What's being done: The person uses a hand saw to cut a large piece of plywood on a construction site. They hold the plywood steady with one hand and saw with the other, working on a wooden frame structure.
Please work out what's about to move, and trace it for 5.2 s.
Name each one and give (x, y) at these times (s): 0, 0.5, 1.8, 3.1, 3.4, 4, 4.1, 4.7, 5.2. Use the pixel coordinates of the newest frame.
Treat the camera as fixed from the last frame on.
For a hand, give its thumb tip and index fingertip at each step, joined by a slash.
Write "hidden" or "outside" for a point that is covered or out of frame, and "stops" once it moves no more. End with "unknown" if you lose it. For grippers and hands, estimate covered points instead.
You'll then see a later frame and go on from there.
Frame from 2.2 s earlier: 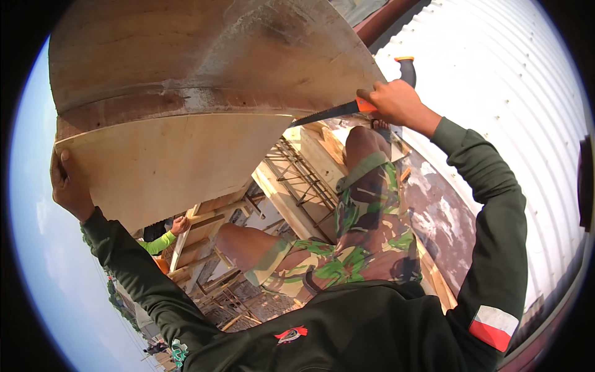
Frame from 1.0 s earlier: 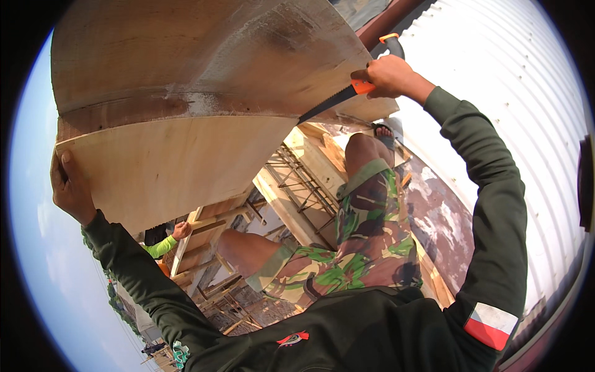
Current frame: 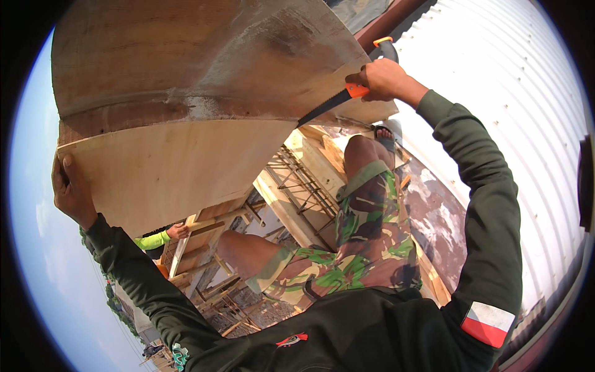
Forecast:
hand saw with orange and black handle: (344, 95) (353, 89) (372, 26) (386, 6) (374, 7) (380, 3) (377, 3) (368, 3) (369, 7)
small light plywood sheet: (173, 171) (174, 171) (171, 189) (176, 223) (178, 210) (172, 217) (173, 215) (170, 198) (167, 132)
long weathered plywood panel with edge batten: (223, 60) (222, 64) (219, 79) outside (266, 12) outside outside (260, 13) (264, 19)
left hand: (65, 155)/(60, 151) (65, 157)/(61, 153) (75, 169)/(68, 163) (114, 252)/(119, 252) (116, 240)/(122, 241) (107, 253)/(114, 250) (107, 252)/(114, 249) (110, 233)/(119, 230) (153, 153)/(156, 154)
right hand: (370, 99)/(350, 80) (375, 97)/(359, 80) (340, 57)/(353, 40) (365, 25)/(377, 29) (354, 33)/(367, 34) (358, 26)/(370, 28) (357, 26)/(368, 29) (348, 28)/(362, 30) (350, 33)/(361, 33)

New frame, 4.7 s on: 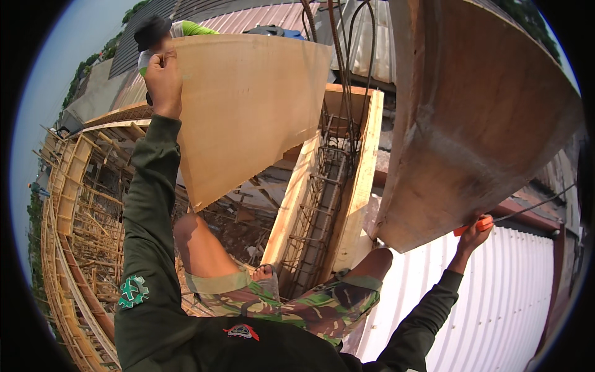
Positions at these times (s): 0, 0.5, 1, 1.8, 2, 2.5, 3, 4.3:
hand saw with orange and black handle: (502, 219) (499, 219) (495, 219) (488, 206) (498, 178) (392, 93) (369, 128) (449, 246)
small light plywood sheet: (246, 107) (317, 69) (324, 93) (320, 148) stops
long weathered plywood panel with edge batten: (465, 126) (461, 131) (451, 133) (439, 137) (419, 124) (322, 151) (314, 183) (330, 183)
left hand: (167, 45)/(173, 55) (285, 60)/(282, 63) (308, 95)/(302, 95) (347, 33)/(361, 27) (300, 35)/(311, 20) (196, 168)/(201, 157) (210, 197)/(213, 187) (223, 187)/(226, 189)
right hand: (479, 212)/(478, 220) (475, 214)/(476, 220) (469, 214)/(473, 219) (464, 201)/(469, 207) (474, 175)/(479, 181) (390, 121)/(402, 111) (365, 147)/(377, 137) (436, 235)/(435, 241)

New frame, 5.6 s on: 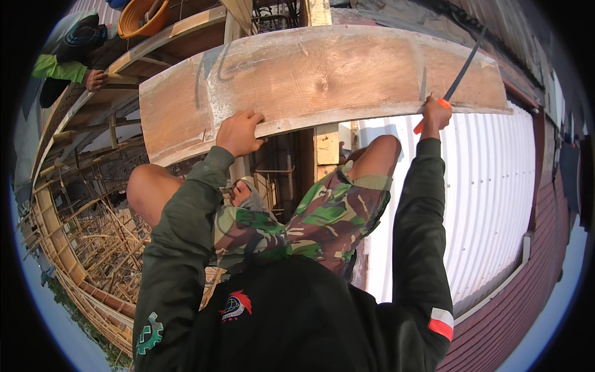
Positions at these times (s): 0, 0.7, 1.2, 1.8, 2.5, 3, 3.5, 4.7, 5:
hand saw with orange and black handle: (452, 90) (458, 105) (456, 175) (400, 167) (387, 61) (386, 60) (379, 61) (369, 67) (364, 105)
left hand: (261, 141)/(261, 120) (263, 141)/(260, 123) (258, 143)/(256, 125) (254, 140)/(253, 123) (261, 141)/(263, 124) (260, 145)/(270, 121) (285, 139)/(287, 112) (314, 129)/(312, 106) (316, 128)/(311, 109)
right hand: (429, 97)/(439, 106) (439, 105)/(442, 115) (420, 204)/(431, 184) (395, 232)/(399, 192) (371, 122)/(378, 100) (362, 109)/(374, 86) (361, 108)/(370, 85) (361, 107)/(373, 92) (362, 149)/(367, 151)

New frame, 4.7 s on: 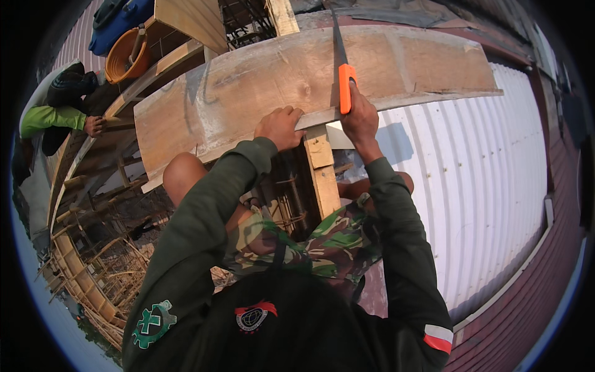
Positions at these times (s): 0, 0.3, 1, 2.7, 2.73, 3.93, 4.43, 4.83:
hand saw with orange and black handle: (343, 63) (345, 100) (369, 101) (339, 134) (339, 133) (333, 137) (328, 119) (330, 117)
long weathered plywood panel with edge batten: (302, 86) (300, 85) (298, 84) (299, 75) (298, 75) (296, 75) (297, 80) (298, 82)
left hand: (305, 133)/(300, 112) (307, 132)/(299, 115) (305, 132)/(295, 119) (299, 115)/(290, 101) stops
right hand: (345, 102)/(352, 85) (352, 142)/(358, 143) (358, 147)/(366, 144) (339, 179)/(345, 182) (338, 179)/(344, 181) (332, 169)/(336, 167) (329, 167)/(332, 166) (332, 168)/(337, 170)

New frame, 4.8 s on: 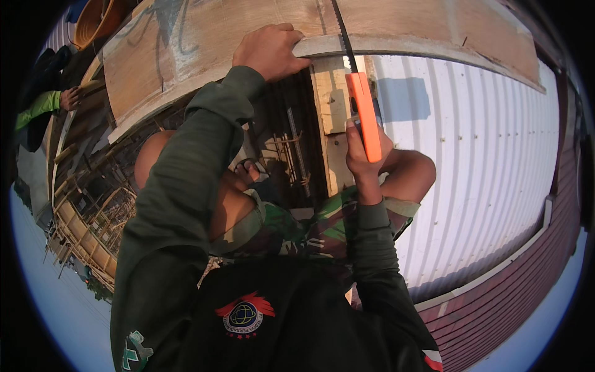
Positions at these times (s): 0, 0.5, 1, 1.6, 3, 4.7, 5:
hand saw with orange and black handle: (354, 70) (352, 68) (355, 118) (352, 64) (351, 61) (367, 141) (349, 38)
long weathered plywood panel with edge batten: (311, 19) (311, 20) (312, 17) (309, 23) (308, 27) (309, 18) (287, 2)
left hand: (306, 61)/(296, 41) (306, 61)/(295, 40) (305, 60)/(293, 44) (303, 61)/(296, 39) (306, 57)/(296, 36) (295, 55)/(288, 33) (308, 59)/(297, 44)
right hand: (349, 139)/(355, 141) (345, 136)/(351, 136) (346, 162)/(351, 154) (345, 134)/(349, 129) (348, 135)/(353, 137) (355, 175)/(359, 168) (350, 106)/(355, 113)

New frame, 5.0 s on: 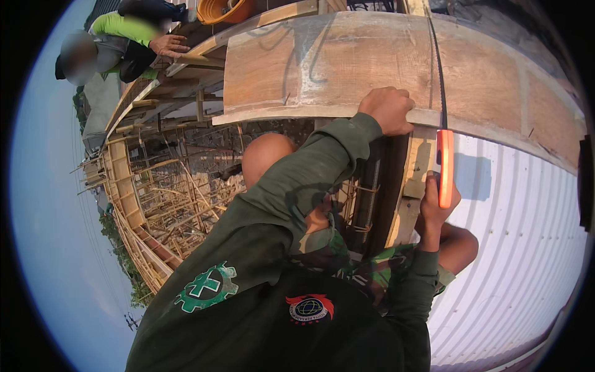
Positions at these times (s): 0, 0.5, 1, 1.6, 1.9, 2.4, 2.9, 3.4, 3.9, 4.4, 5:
hand saw with orange and black handle: (444, 119) (447, 111) (448, 111) (466, 121) (549, 138) (500, 105) (497, 98) (509, 143) (472, 103) (460, 164) (481, 235)
long weathered plywood panel with edge batten: (404, 70) (380, 59) (379, 55) (438, 72) (427, 67) (400, 76) (408, 76) (417, 75) (425, 77) (402, 74) (402, 77)
left hand: (408, 126)/(403, 109) (415, 124)/(409, 110) (416, 124)/(410, 110) (406, 121)/(404, 104) (400, 124)/(398, 106) (350, 128)/(350, 109) (350, 129)/(350, 113) (354, 131)/(352, 114) (356, 126)/(354, 111) stops
right hand: (429, 177)/(431, 184) (439, 166)/(438, 177) (440, 165)/(439, 176) (449, 174)/(450, 184) (510, 166)/(516, 168) (501, 163)/(516, 139) (503, 149)/(516, 132) (521, 232)/(511, 204) (504, 137)/(493, 140) (507, 178)/(496, 184) (508, 285)/(514, 284)

